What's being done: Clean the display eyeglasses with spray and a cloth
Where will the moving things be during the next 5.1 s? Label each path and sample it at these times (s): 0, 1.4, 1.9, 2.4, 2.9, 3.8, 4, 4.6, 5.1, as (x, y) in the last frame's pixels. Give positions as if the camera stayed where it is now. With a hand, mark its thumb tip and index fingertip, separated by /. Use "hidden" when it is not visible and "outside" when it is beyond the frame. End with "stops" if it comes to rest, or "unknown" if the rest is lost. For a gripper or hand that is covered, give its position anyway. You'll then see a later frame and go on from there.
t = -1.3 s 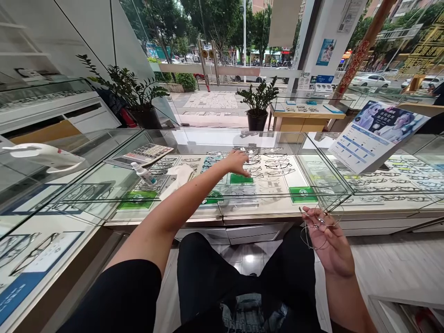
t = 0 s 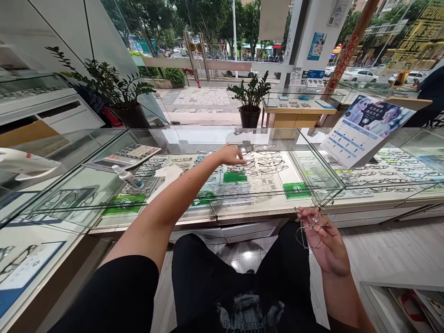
thin metal-framed eyeglasses: (311, 228) (313, 228) (312, 227) (311, 226) (317, 225) (327, 225) (325, 218) (252, 131) (224, 119)
left hand: (247, 163)/(242, 163) (248, 174)/(242, 167) (245, 170)/(242, 165) (244, 171)/(240, 172) (273, 168)/(269, 165) (273, 163)/(267, 160) (272, 161)/(269, 158) (251, 155)/(255, 147) (182, 164)/(179, 152)
right hand: (316, 227)/(315, 230) (318, 227)/(318, 231) (316, 227)/(316, 231) (316, 227)/(314, 229) (323, 227)/(321, 229) (331, 225)/(330, 229) (329, 220)/(328, 222) (255, 129)/(258, 131) (230, 119)/(234, 122)

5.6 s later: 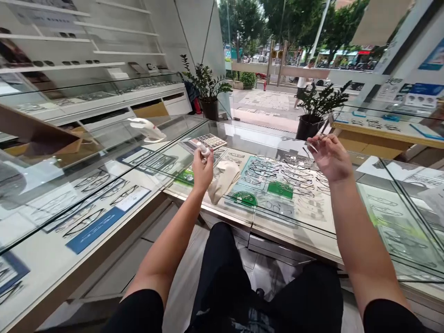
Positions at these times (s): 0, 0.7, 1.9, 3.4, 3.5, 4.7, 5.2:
thin metal-framed eyeglasses: (316, 141) (305, 143) (308, 141) (311, 145) (310, 146) (311, 147) (324, 140)
small spray bottle: (205, 154) (279, 141) (284, 153) (244, 140) stops
cream cleaning cloth: (223, 179) (223, 179) (223, 179) (223, 179) (231, 172) (242, 170) (301, 150)
left hand: (214, 151)/(210, 149) (274, 118)/(279, 148) (298, 146)/(280, 158) (236, 163)/(233, 151) (231, 174)/(227, 166) (241, 160)/(231, 164) (295, 132)/(289, 134)
right hand: (324, 141)/(325, 142) (308, 146)/(307, 149) (307, 146)/(306, 149) (311, 146)/(313, 149) (310, 147)/(312, 149) (310, 148)/(312, 150) (325, 143)/(326, 145)

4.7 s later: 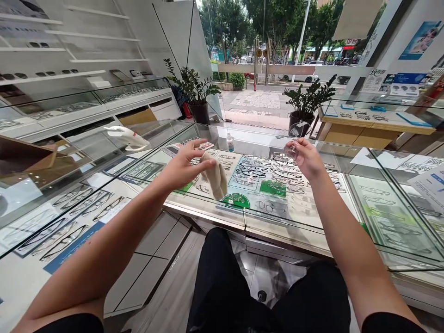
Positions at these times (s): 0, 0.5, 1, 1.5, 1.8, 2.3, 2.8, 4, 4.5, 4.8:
thin metal-framed eyeglasses: (294, 142) (305, 134) (303, 133) (305, 131) (309, 132) (300, 133) (299, 134) (296, 139) (296, 137) (296, 136)
cream cleaning cloth: (214, 174) (276, 146) (299, 143) (300, 140) (303, 141) (292, 153) stops
left hand: (219, 163)/(212, 167) (273, 129)/(269, 131) (286, 144)/(279, 149) (293, 151)/(299, 142) (292, 151)/(294, 151) (296, 149)/(292, 153) (297, 155)/(293, 153) (295, 145)/(288, 158) (298, 151)/(289, 156) (296, 152)/(289, 158)
right hand: (293, 144)/(296, 145) (306, 137)/(308, 140) (303, 135)/(306, 140) (302, 133)/(305, 140) (303, 133)/(306, 139) (297, 136)/(299, 142) (298, 138)/(300, 143) (296, 142)/(295, 146) (295, 143)/(297, 147) (298, 141)/(296, 144)

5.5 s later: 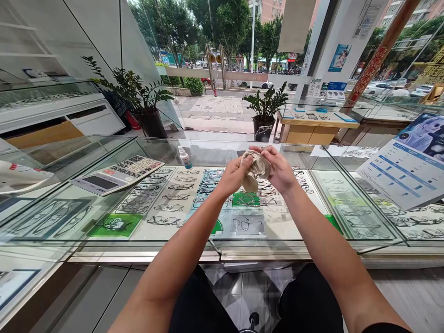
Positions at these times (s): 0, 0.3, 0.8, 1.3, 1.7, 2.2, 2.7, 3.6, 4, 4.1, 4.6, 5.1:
thin metal-framed eyeglasses: (258, 151) (256, 149) (251, 156) stops
cream cleaning cloth: (254, 170) (248, 160) (248, 161) (247, 167) (245, 174) (246, 171) (248, 170) (246, 168) (245, 170) (245, 171) (249, 167) (245, 174)
left hand: (254, 155)/(253, 168) (239, 145)/(250, 157) (247, 152)/(249, 155) (257, 163)/(252, 157) (251, 154)/(247, 160) (257, 162)/(250, 158) (251, 157)/(249, 157) (252, 160)/(250, 155) (256, 163)/(248, 155) (256, 163)/(248, 157) (250, 157)/(249, 157) (248, 153)/(247, 160)
right hand: (263, 151)/(264, 155) (259, 158)/(262, 161) (255, 163)/(256, 165) (253, 167)/(257, 170) (251, 171)/(254, 173) (253, 168)/(255, 170) (255, 165)/(258, 168) (254, 164)/(257, 168) (252, 166)/(254, 170) (252, 168)/(253, 171) (256, 164)/(259, 169) (252, 168)/(255, 172)

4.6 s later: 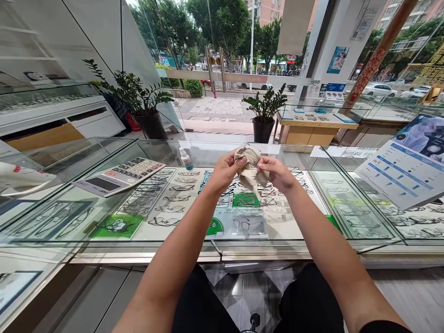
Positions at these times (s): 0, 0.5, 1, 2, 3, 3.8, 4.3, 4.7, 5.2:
cream cleaning cloth: (250, 168) (246, 175) (250, 171) (248, 172) (244, 171) (246, 171) (249, 168) (246, 173) (243, 174)
left hand: (251, 158)/(249, 158) (249, 154)/(247, 161) (257, 167)/(251, 157) (259, 166)/(248, 161) (256, 159)/(247, 161) (257, 162)/(247, 159) (254, 162)/(251, 155) (246, 151)/(246, 160) (247, 153)/(243, 161)
right hand: (256, 165)/(259, 170) (253, 169)/(255, 172) (255, 167)/(257, 170) (254, 170)/(256, 171) (251, 172)/(252, 172) (251, 169)/(253, 171) (256, 165)/(258, 168) (252, 168)/(254, 171) (248, 171)/(250, 175)

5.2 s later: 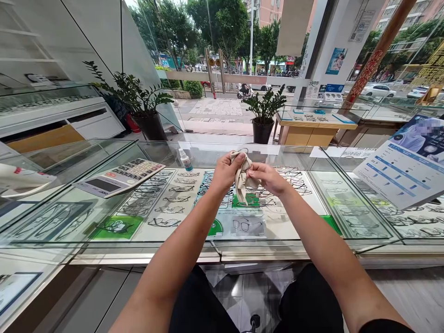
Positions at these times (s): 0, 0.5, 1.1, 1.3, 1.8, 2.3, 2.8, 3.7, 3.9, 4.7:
thin metal-framed eyeglasses: (246, 162) (255, 151) (257, 149) (257, 149) (270, 148) (276, 149) (274, 155) (265, 111) (261, 85) (260, 86)
cream cleaning cloth: (241, 175) (249, 164) (255, 175) (252, 174) (249, 170) (193, 177) (166, 188) (142, 200) stops
left hand: (246, 154)/(242, 162) (243, 151)/(245, 152) (265, 170)/(260, 170) (263, 168)/(257, 166) (239, 148)/(240, 162) (204, 154)/(191, 169) (176, 185)/(171, 183) (268, 135)/(258, 96) (257, 117)/(240, 76) (249, 106)/(223, 69)
right hand: (247, 172)/(249, 175) (261, 156)/(261, 159) (259, 154)/(259, 159) (256, 156)/(256, 161) (275, 145)/(274, 148) (285, 141)/(285, 146) (282, 145)/(282, 150) (296, 100)/(289, 113) (292, 113)/(299, 80) (279, 103)/(289, 76)

